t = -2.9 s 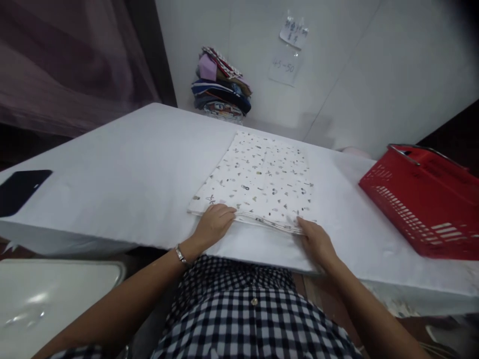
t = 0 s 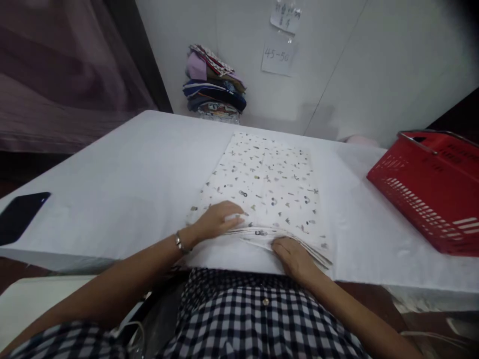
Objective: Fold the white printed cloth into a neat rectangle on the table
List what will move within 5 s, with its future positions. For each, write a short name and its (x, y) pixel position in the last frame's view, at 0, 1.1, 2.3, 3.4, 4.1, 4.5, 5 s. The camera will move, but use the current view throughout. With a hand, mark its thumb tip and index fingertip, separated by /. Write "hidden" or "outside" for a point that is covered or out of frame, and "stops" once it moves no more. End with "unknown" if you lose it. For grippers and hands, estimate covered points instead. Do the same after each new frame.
white printed cloth: (266, 183) (264, 189) (261, 184) (272, 168) (268, 165) stops
left hand: (241, 219)/(244, 212) (239, 241)/(241, 244) (228, 233)/(241, 227) (275, 190)/(288, 193) (281, 198)/(287, 201) (276, 197)/(272, 189) (275, 200)/(275, 191)
right hand: (280, 253)/(269, 249) (282, 255)/(271, 242) (326, 239)/(317, 229) (286, 203)/(267, 183) (274, 195)/(274, 183) (282, 200)/(273, 186) (261, 170)/(269, 179)

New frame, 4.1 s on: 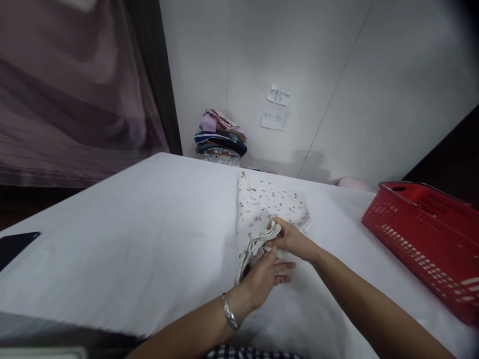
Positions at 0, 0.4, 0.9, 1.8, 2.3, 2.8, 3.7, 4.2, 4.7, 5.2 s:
white printed cloth: (265, 214) (266, 217) (265, 215) (280, 261) (278, 212) (276, 164) (264, 231) (263, 229) (261, 233) (263, 233)
left hand: (278, 249)/(285, 252) (272, 247)/(269, 236) (272, 250)/(272, 239) (206, 282)/(216, 285) unknown
right hand: (270, 246)/(270, 233) (278, 252)/(269, 237) (258, 220)/(266, 227) (360, 311)/(363, 316) unknown

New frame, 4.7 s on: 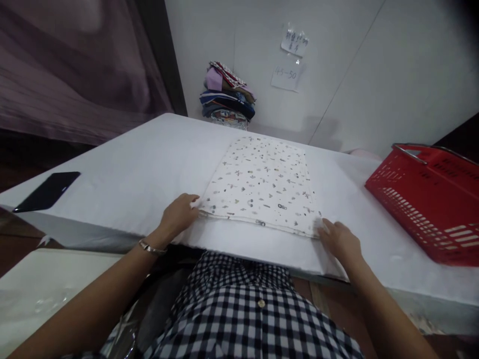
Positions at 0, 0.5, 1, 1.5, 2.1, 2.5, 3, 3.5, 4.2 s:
left hand: (198, 208)/(203, 200) (232, 212)/(233, 215) (227, 217)/(229, 219) (197, 211)/(199, 211) (200, 218)/(200, 207) (200, 218)/(202, 203) (192, 221)/(195, 211) (195, 219)/(199, 213) (197, 213)/(195, 209)

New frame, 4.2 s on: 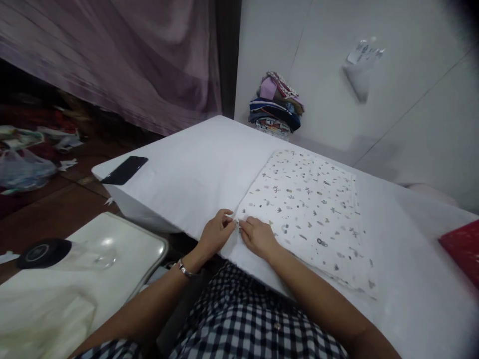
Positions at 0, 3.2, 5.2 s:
white printed cloth: (310, 204) (304, 209) (302, 198)
left hand: (235, 222)/(234, 216) (234, 221)/(232, 217) (286, 155)/(280, 149)
right hand: (242, 231)/(238, 225) (378, 291)/(377, 285) (308, 238)/(312, 220)

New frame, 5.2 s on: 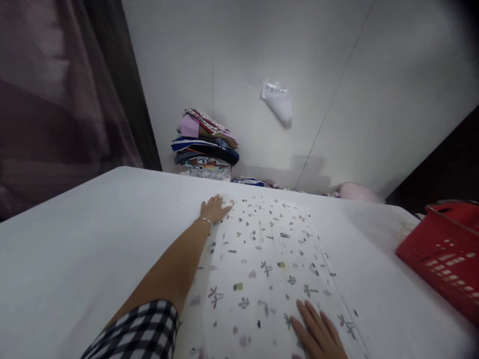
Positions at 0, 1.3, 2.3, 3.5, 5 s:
white printed cloth: (266, 271) (272, 317) (281, 320) (272, 307) (267, 275)
left hand: (231, 207)/(223, 198) outside/(214, 331) outside/(188, 342) (207, 329)/(207, 293) (205, 346)/(211, 304)
right hand: (294, 351)/(290, 319) (385, 340)/(366, 316) (360, 320)/(365, 325) (332, 267)/(332, 259) (302, 228)/(299, 219)

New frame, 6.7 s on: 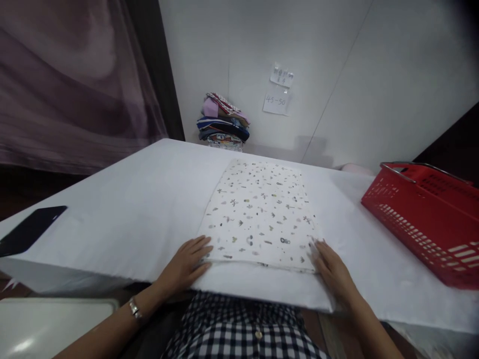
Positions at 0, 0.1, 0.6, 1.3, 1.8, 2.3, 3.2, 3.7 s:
left hand: (207, 262)/(213, 246) (206, 262)/(212, 249) (201, 260)/(201, 254) (198, 255)/(198, 250) (199, 260)/(201, 252) (196, 260)/(203, 249) (186, 255)/(205, 245) (193, 255)/(201, 248)
right hand: (314, 256)/(312, 244) (319, 260)/(317, 247) (342, 264)/(337, 265) (334, 260)/(338, 269) (331, 260)/(334, 267) (328, 257)/(329, 250) (331, 260)/(328, 249) (332, 260)/(328, 248)

